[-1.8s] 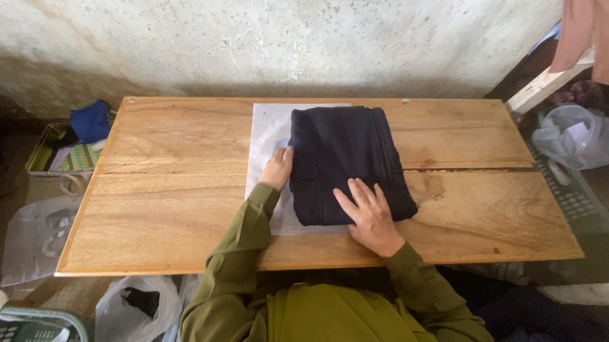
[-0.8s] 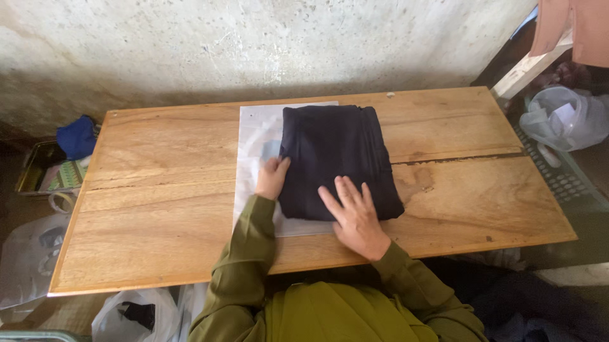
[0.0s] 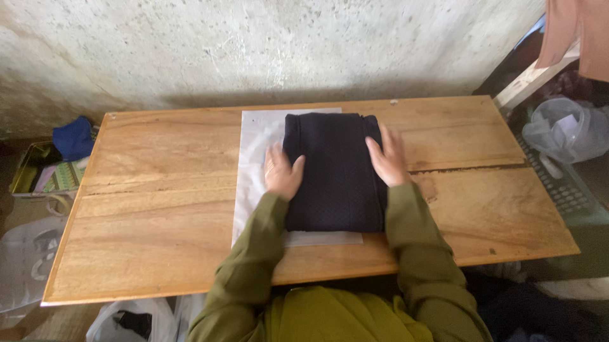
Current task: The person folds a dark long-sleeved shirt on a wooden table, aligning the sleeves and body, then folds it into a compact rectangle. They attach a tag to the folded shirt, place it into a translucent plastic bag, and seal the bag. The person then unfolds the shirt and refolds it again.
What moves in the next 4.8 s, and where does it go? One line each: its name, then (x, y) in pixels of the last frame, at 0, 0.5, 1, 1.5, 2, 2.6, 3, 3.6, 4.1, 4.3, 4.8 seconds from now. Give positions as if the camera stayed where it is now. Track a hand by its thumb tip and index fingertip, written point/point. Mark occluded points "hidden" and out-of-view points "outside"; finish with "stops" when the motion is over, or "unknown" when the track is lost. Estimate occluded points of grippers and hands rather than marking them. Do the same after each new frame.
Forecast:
dark navy long-sleeved shirt: (335, 172) (337, 178) (339, 173) (351, 170) (449, 182) (473, 224) (337, 227) (322, 216) (317, 214) (313, 209) (326, 208)
translucent plastic bag with logo: (257, 175) (257, 175) (281, 206) (284, 196) (274, 183) (276, 161) (258, 161) (227, 166) (230, 170) (234, 169) (273, 153)
left hand: (303, 159)/(276, 143) (304, 192)/(283, 189) (360, 226)/(354, 205) (375, 204)/(325, 171) (309, 205)/(293, 178) (304, 217)/(302, 213) (291, 207)/(288, 201) (249, 199)/(247, 192) (268, 207)/(271, 198) (280, 202)/(279, 189) (281, 189)/(280, 176)
right hand: (368, 143)/(383, 126) (366, 178)/(375, 160) (337, 189)/(355, 164) (356, 187)/(366, 158) (460, 208)/(456, 198) (502, 274)/(492, 268) (364, 254)/(356, 222) (330, 218)/(326, 191) (309, 209)/(309, 192) (309, 203)/(312, 187) (344, 200)/(336, 194)

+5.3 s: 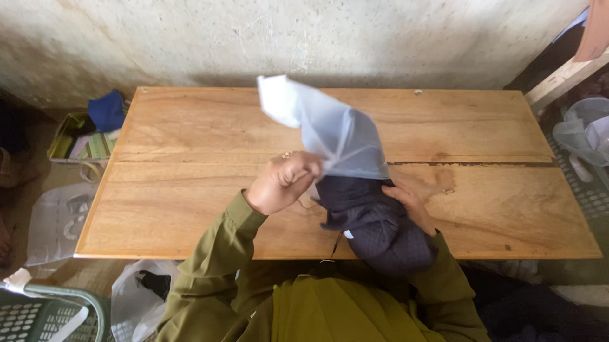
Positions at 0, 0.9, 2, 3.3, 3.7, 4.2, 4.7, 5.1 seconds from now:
dark navy long-sleeved shirt: (366, 195) (374, 198) (382, 197) (336, 160) (329, 165) (285, 131) (289, 137) (302, 145)
translucent plastic bag with logo: (331, 128) (351, 115) (373, 91) (314, 132) (321, 134) (279, 128) (287, 133) (305, 144)
left hand: (315, 175)/(318, 170) (320, 184)/(326, 175) (338, 176)/(343, 164) (332, 212)/(332, 203) (317, 200)/(316, 196) (313, 209)/(310, 207) (340, 170)/(340, 158) (356, 191)/(358, 187)
right hand: (385, 186)/(370, 184) (395, 190)/(375, 185) (389, 195)/(374, 195) (332, 138)/(338, 123) (355, 213)/(333, 162) (284, 162)/(279, 123) (311, 150)/(312, 115) (310, 141)/(310, 110)

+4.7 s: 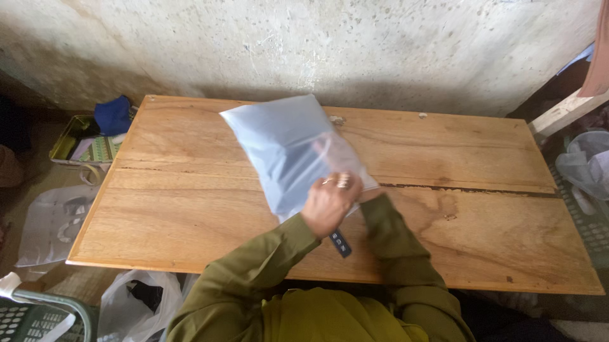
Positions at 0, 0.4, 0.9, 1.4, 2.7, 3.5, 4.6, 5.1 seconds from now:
dark navy long-sleeved shirt: (297, 157) (309, 165) (308, 177) (311, 177) (325, 154) (330, 156) (321, 156) (342, 161)
translucent plastic bag with logo: (295, 154) (312, 165) (314, 184) (316, 184) (327, 154) (329, 152) (325, 159) (342, 161)
black hang tag with white lettering: (340, 242) (340, 242) (340, 242) (340, 242) (340, 242) (382, 244) hidden hidden
left hand: (347, 194)/(348, 182) (363, 217)/(365, 213) (342, 229)/(338, 203) (284, 154)/(264, 137) (381, 188)/(368, 150) (340, 179)/(345, 169) (333, 210)/(320, 174) (322, 216)/(298, 181)
right hand: (318, 171)/(321, 137) (317, 162)/(319, 131) (287, 194)/(286, 167) (327, 206)/(327, 184) (376, 202)/(368, 192) (357, 207)/(360, 198) (337, 186)/(337, 175) (330, 212)/(334, 186)

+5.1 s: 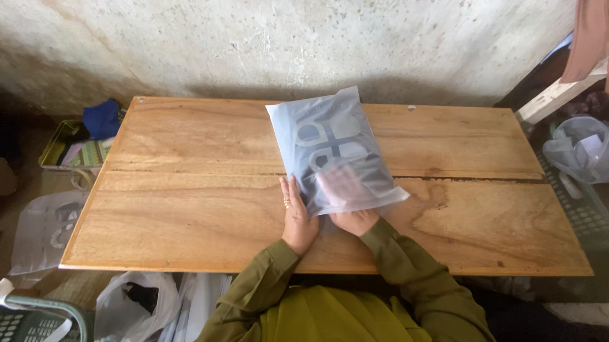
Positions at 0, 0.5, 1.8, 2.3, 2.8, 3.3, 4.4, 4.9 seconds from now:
dark navy long-sleeved shirt: (331, 154) (336, 156) (352, 157) stops
translucent plastic bag with logo: (331, 154) (336, 157) (357, 160) stops
black hang tag with white lettering: hidden hidden (372, 180) (389, 242) (388, 233) hidden hidden (377, 192)
left hand: (314, 209)/(289, 175) (314, 218)/(317, 182) (365, 228)/(378, 204) (361, 227)/(379, 203) (372, 229)/(380, 204) (370, 230)/(381, 205) stops
right hand: (322, 204)/(324, 178) (342, 206)/(341, 194) (379, 226)/(381, 212) (403, 215)/(402, 208) (412, 222)/(407, 204) (417, 211)/(415, 210) (393, 210)/(389, 201) (386, 204)/(382, 200)

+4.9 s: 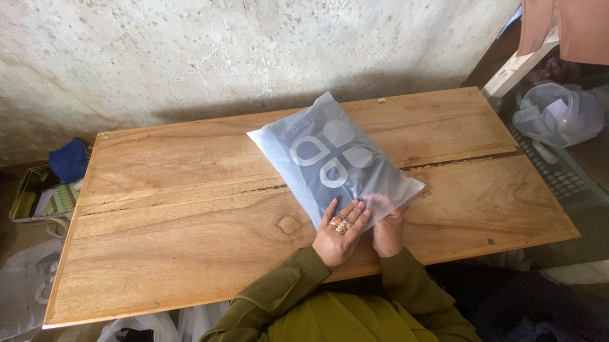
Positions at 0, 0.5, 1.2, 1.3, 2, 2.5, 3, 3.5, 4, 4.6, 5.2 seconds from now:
dark navy long-sleeved shirt: (329, 161) (331, 161) (331, 163) (332, 161) (324, 158) (322, 162) (310, 187) (321, 191) (333, 221) (183, 260) outside
translucent plastic bag with logo: (333, 161) (335, 163) (334, 165) (336, 163) (328, 161) (327, 168) (308, 194) (319, 197) (332, 227) (190, 267) outside
black hang tag with white lettering: (358, 193) (342, 176) (337, 159) (334, 152) (322, 145) (327, 151) (311, 172) (321, 175) (332, 205) hidden hidden
left hand: (355, 232)/(365, 211) (356, 230)/(365, 211) (356, 230)/(364, 210) (354, 230)/(365, 211) (358, 235)/(360, 213) (314, 238)/(320, 233) (315, 267)/(319, 258) (319, 268)/(321, 271) (274, 240)/(278, 235) (157, 306)/(162, 299) outside
right hand: (368, 204)/(364, 201) (361, 222)/(360, 209) (353, 204)/(353, 185) (344, 187)/(345, 166) (366, 183)/(342, 179) (413, 183)/(410, 189) (350, 279)/(348, 285) (368, 285)/(371, 294) (408, 248)/(402, 230) (360, 212)/(352, 206) (365, 222)/(357, 217)

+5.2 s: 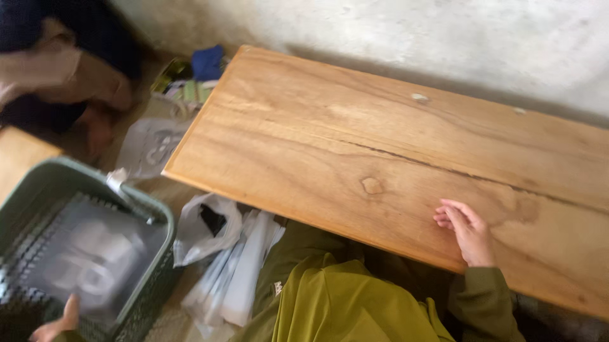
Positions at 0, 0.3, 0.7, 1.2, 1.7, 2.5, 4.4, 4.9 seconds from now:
dark navy long-sleeved shirt: (93, 256) (133, 238) hidden hidden hidden hidden hidden hidden
translucent plastic bag with logo: (93, 258) (133, 238) hidden hidden hidden hidden hidden hidden
dark navy long-sleeved shirt: hidden hidden outside outside (501, 225) (484, 229) (476, 218) (426, 170)
left hand: (62, 286)/(32, 287) (190, 176)/(174, 167) (375, 189)/(379, 164) (383, 190)/(388, 169) (377, 193)/(379, 171) (408, 91)/(406, 81) (305, 93)/(311, 92) (408, 185)/(417, 155)
right hand: (451, 209)/(443, 202) (469, 239)/(470, 225) outside outside (317, 99)/(315, 99) (416, 299)/(435, 269) unknown

